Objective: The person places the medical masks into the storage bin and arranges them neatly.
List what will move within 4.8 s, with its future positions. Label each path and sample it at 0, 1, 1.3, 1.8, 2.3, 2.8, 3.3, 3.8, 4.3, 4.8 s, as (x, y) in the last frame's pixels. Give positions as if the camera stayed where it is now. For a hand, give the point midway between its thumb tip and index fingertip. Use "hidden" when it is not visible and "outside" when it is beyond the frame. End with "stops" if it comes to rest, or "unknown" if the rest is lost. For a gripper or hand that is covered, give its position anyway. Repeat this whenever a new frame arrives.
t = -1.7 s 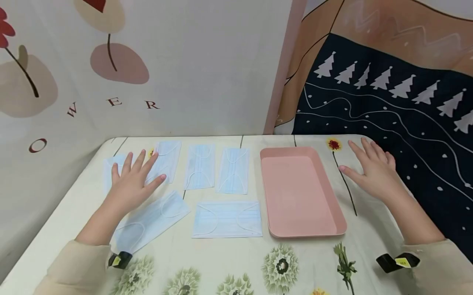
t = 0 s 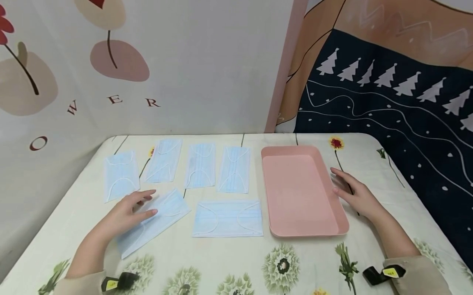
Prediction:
light blue medical mask: (153, 222) (153, 224) (153, 224) (152, 224) (155, 216) (163, 203) (183, 195) (202, 183) (227, 174) (252, 167)
left hand: (149, 201) (149, 210) (147, 210) (148, 208) (148, 200) (153, 189) (174, 183) (192, 174) (216, 167) (240, 160)

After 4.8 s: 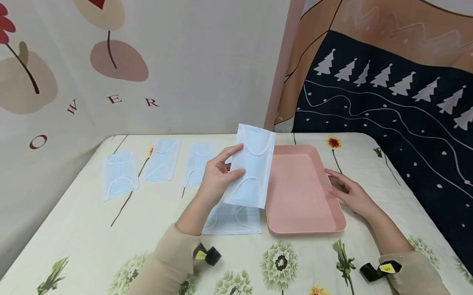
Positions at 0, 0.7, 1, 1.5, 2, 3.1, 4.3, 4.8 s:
light blue medical mask: (250, 166) (285, 166) (293, 169) (297, 175) (299, 180) (304, 190) stops
left hand: (238, 158) (272, 158) (280, 161) (286, 166) (288, 173) (291, 185) (289, 176) (264, 176)

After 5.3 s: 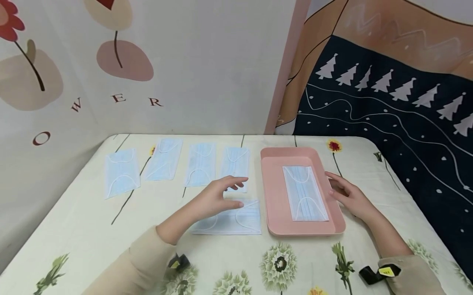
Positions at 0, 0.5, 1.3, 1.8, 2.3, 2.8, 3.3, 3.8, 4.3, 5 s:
light blue medical mask: (227, 218) (227, 218) (227, 218) (227, 218) (228, 223) (227, 225) (226, 216) (229, 202) (245, 189) (280, 182)
left hand: (239, 192) (227, 205) (225, 206) (228, 210) (226, 218) (224, 220) (223, 209) (225, 194) (239, 182) (273, 174)

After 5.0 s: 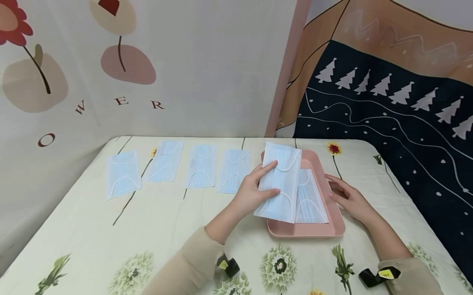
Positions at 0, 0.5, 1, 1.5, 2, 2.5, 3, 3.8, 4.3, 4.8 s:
light blue medical mask: (279, 182) (297, 186) (306, 190) (308, 192) (308, 195) (308, 195) stops
left hand: (273, 176) (289, 178) (300, 183) (301, 184) (300, 189) (296, 190) (295, 193) (294, 187) (281, 170) (245, 159)

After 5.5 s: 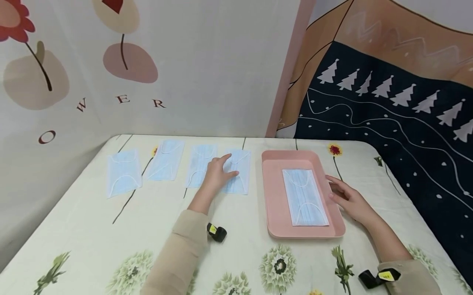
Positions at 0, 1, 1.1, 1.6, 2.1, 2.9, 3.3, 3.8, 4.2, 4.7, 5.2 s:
light blue medical mask: (236, 171) (235, 171) (235, 170) (237, 167) (240, 156) (258, 154) (270, 162) (289, 173) (301, 185) (306, 193) (306, 196)
left hand: (228, 163) (231, 166) (231, 166) (231, 162) (233, 150) (250, 149) (263, 156) (282, 166) (294, 177) (297, 184) (299, 189)

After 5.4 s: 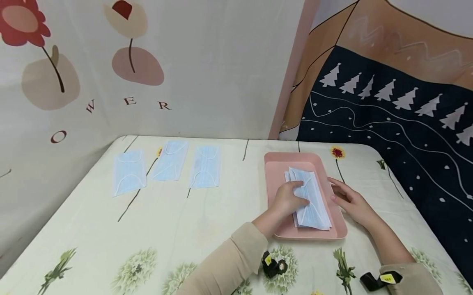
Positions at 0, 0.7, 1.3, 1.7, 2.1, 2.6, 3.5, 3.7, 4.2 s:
left hand: (300, 193) (297, 197) (298, 198) (298, 196) (297, 193) (280, 175) (220, 152) (212, 154) (206, 161)

